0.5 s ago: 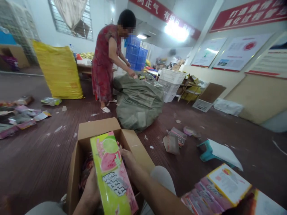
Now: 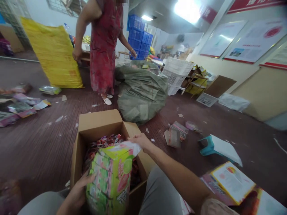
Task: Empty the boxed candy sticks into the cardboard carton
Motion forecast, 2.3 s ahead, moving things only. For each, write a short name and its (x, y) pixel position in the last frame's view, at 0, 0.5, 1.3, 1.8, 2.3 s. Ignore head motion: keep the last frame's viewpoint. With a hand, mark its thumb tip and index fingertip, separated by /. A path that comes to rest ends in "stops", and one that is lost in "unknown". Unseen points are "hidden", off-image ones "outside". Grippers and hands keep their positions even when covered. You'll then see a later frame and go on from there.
green and pink candy box: (111, 178) (110, 174) (112, 153) (117, 142) (120, 137)
left hand: (97, 176)/(101, 165) (96, 156)/(102, 151) (91, 149)/(94, 146) (78, 149)/(96, 145) (101, 147)/(99, 142)

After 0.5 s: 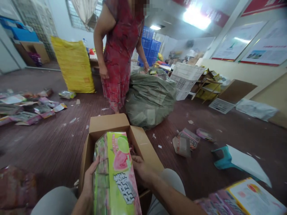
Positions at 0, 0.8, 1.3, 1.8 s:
green and pink candy box: (116, 176) (118, 157) (123, 145) (126, 140)
left hand: (103, 158)/(108, 153) (98, 151)/(101, 148) (88, 149)/(104, 147) (108, 148)/(106, 144)
right hand: (127, 160)/(123, 166) (141, 153)/(135, 147) (138, 151)/(147, 132) (140, 150)/(150, 131)

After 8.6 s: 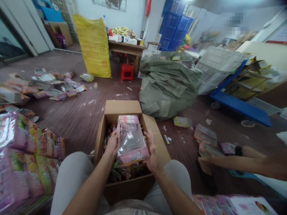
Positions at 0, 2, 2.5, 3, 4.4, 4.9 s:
pink and orange candy box: (132, 140) (193, 127) stops
green and pink candy box: hidden hidden outside (184, 172) (134, 154) (127, 144)
left hand: (123, 133)/(118, 134) (129, 160)/(126, 155) (140, 152)/(137, 149) (181, 165)/(173, 145) unknown

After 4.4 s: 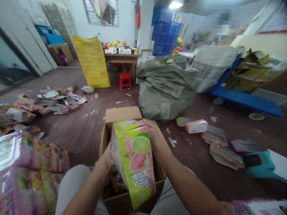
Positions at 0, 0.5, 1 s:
green and pink candy box: (134, 161) (129, 151) (132, 137)
right hand: (141, 123)/(141, 129) (145, 135)/(145, 141) (138, 154)/(153, 138)

